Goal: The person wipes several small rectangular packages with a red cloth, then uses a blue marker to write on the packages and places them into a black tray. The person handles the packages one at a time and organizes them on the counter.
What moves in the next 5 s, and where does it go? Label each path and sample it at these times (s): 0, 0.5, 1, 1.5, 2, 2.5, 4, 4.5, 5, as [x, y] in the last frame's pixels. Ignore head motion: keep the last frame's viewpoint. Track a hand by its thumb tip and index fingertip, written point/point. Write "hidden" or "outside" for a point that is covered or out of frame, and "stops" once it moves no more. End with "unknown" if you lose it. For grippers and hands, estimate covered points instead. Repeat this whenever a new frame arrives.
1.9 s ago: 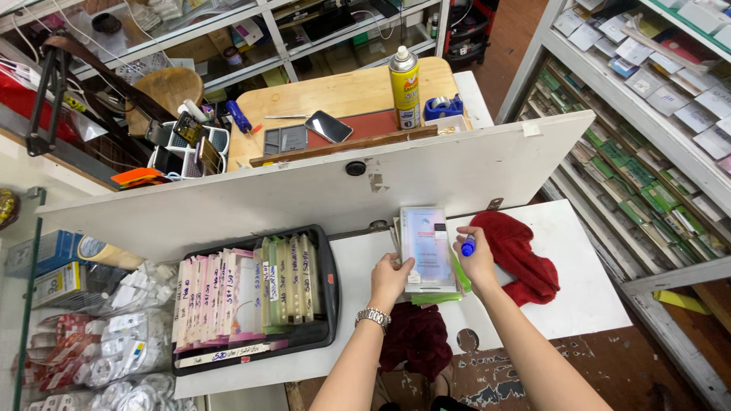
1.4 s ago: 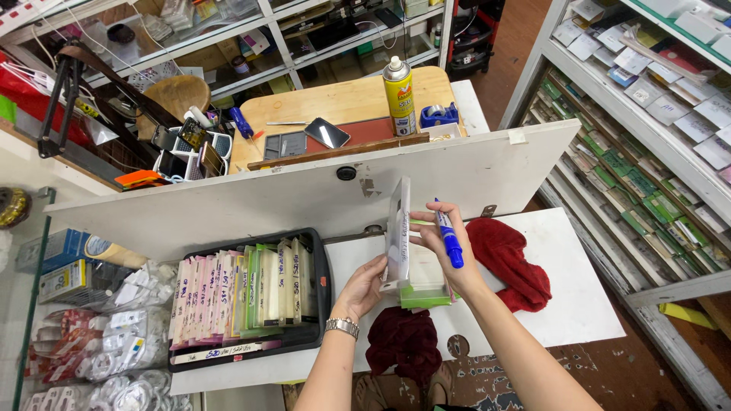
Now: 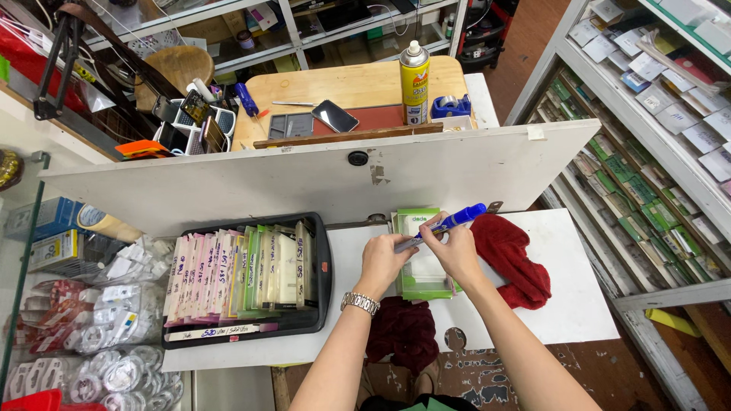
blue marker: [453, 220] [451, 220] [455, 222] [463, 220] [465, 216] [500, 211] [468, 217] [468, 216] [490, 210]
right hand: [421, 229]/[430, 229] [419, 232]/[429, 234] [424, 230]/[432, 231] [430, 225]/[436, 229] [432, 226]/[439, 230] [463, 208]/[464, 209] [435, 224]/[443, 228] [436, 225]/[444, 228] [455, 209]/[455, 214]

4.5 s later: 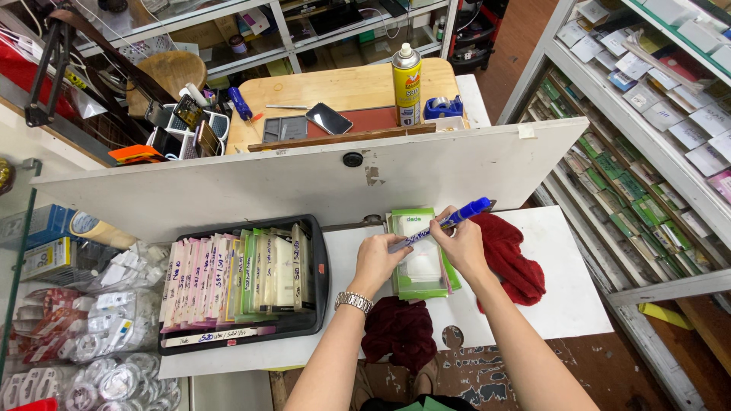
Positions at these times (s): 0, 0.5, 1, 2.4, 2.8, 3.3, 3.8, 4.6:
blue marker: [461, 215] [483, 208] [480, 206] [422, 226] [430, 225] [400, 235] [287, 240] [291, 220]
flat white and pale blue package: [417, 236] [414, 237] [432, 230] [408, 239] [409, 237] [356, 253] [242, 247] [236, 226]
left hand: [411, 250]/[403, 239] [401, 256]/[398, 247] [428, 244]/[417, 227] [402, 255]/[392, 246] [402, 255]/[394, 247] [351, 265]/[345, 260] [188, 280]/[207, 278] [270, 282]/[248, 283]
right hand: [431, 224]/[439, 227] [449, 208]/[449, 213] [446, 211]/[451, 216] [394, 237]/[401, 238] [403, 235]/[411, 237] [375, 240]/[373, 213] [271, 233]/[260, 216] [268, 216]/[270, 193]

